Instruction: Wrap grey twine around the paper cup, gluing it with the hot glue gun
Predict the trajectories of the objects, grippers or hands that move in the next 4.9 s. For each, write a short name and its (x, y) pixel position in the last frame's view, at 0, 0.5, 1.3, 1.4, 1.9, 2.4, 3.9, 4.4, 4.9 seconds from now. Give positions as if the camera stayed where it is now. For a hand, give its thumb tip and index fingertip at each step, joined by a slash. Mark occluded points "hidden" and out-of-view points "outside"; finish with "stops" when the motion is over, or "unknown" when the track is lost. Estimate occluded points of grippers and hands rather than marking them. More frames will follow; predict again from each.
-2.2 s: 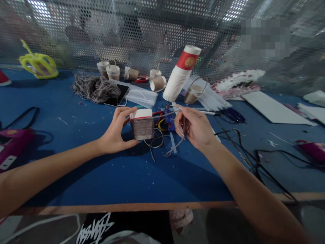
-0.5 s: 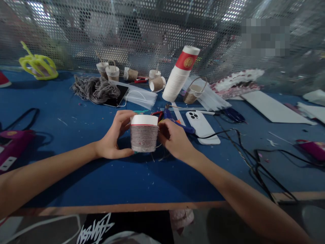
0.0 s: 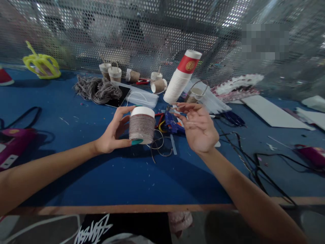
twine-wrapped paper cup: (142, 125) (145, 133) (146, 134) (146, 134) (146, 135) (147, 135) stops
left hand: (134, 144)/(135, 108) (138, 151)/(132, 114) (138, 150)/(131, 126) (138, 151)/(131, 126) (137, 151)/(132, 125) (137, 152)/(135, 127) (141, 150)/(136, 131) stops
right hand: (186, 119)/(184, 107) (149, 153)/(157, 122) (150, 151)/(155, 129) (150, 151)/(156, 129) (150, 153)/(159, 129) (150, 152)/(162, 130) (149, 151)/(156, 129) (149, 152)/(157, 131) (149, 151)/(158, 133)

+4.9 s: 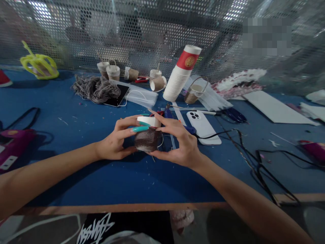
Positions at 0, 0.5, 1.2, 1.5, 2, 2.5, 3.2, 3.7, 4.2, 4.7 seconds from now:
twine-wrapped paper cup: (148, 134) (148, 135) (146, 132) (146, 132) (146, 132) (146, 132) (146, 133) (143, 130) stops
grey twine strand: (161, 142) (161, 142) (161, 140) (160, 140) (161, 140) (161, 141) (160, 141) (154, 151) stops
left hand: (138, 148)/(135, 131) (139, 148)/(133, 127) (136, 150)/(122, 119) (135, 151)/(124, 119) (135, 151)/(123, 119) (135, 151)/(125, 120) (136, 150)/(127, 119) (138, 147)/(120, 123) stops
right hand: (148, 150)/(156, 131) (148, 152)/(160, 132) (149, 149)/(158, 126) (150, 149)/(159, 127) (149, 150)/(160, 130) (149, 150)/(159, 129) (150, 148)/(158, 130) (153, 143)/(157, 123) (154, 143)/(158, 123) (153, 142)/(162, 119)

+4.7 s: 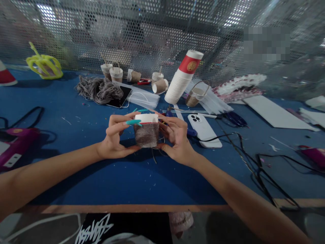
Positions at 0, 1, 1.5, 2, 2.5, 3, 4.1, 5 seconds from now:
twine-wrapped paper cup: (147, 131) (149, 130) (149, 130) (149, 133) (147, 134) (146, 127) (140, 120) (143, 123)
blue hot glue gun: (173, 117) (173, 117) (173, 117) (173, 117) (173, 117) (173, 117) hidden (178, 128)
grey twine strand: (157, 152) (158, 152) (158, 152) (161, 143) (161, 143) (160, 144) (157, 144) (157, 146)
left hand: (141, 148)/(127, 125) (144, 147)/(125, 122) (142, 146)/(125, 120) (143, 145)/(138, 119) (143, 148)/(135, 116) (139, 138)/(140, 112) (135, 128)/(137, 107) (138, 131)/(141, 108)
right hand: (155, 143)/(165, 121) (155, 143)/(159, 113) (156, 142)/(162, 112) (152, 146)/(159, 117) (152, 147)/(162, 120) (172, 140)/(180, 112) unknown

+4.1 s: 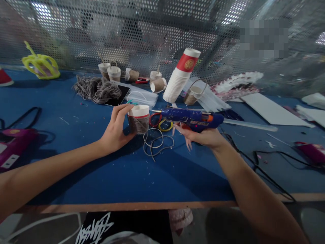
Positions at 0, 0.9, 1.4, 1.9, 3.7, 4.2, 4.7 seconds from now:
blue hot glue gun: hidden (176, 126) (178, 126) (179, 126) hidden (187, 120) (186, 119)
left hand: (133, 127)/(135, 106) (136, 130)/(139, 106) (137, 130)/(139, 107) (137, 130)/(138, 107) stops

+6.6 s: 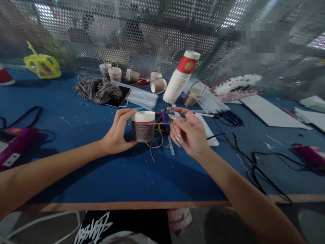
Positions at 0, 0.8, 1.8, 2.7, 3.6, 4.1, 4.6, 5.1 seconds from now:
left hand: (140, 136)/(139, 110) (141, 142)/(139, 112) (140, 142)/(140, 111) (139, 150)/(127, 119) (139, 152)/(127, 125) (139, 151)/(126, 123) stops
right hand: (172, 116)/(174, 111) (167, 116)/(170, 113) (173, 116)/(181, 106) (153, 150)/(160, 123) (153, 152)/(161, 126) stops

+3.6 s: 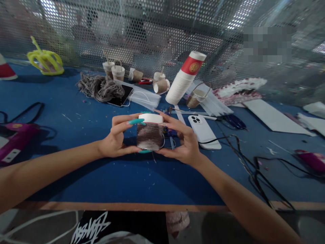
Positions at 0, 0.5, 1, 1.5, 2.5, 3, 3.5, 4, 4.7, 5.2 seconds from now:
left hand: (141, 153)/(130, 124) (140, 152)/(129, 123) (140, 151)/(128, 121) (139, 151)/(128, 122) (141, 154)/(129, 123) (143, 153)/(139, 119) (145, 150)/(133, 128) (144, 148)/(135, 139) (144, 150)/(136, 142) (143, 148)/(136, 134)
right hand: (155, 153)/(165, 127) (154, 154)/(165, 129) (154, 153)/(168, 128) (155, 154)/(167, 128) (154, 150)/(174, 125) (153, 150)/(165, 131) (155, 148)/(160, 137) (155, 149)/(159, 138) (155, 149)/(154, 139) (157, 147)/(157, 137)

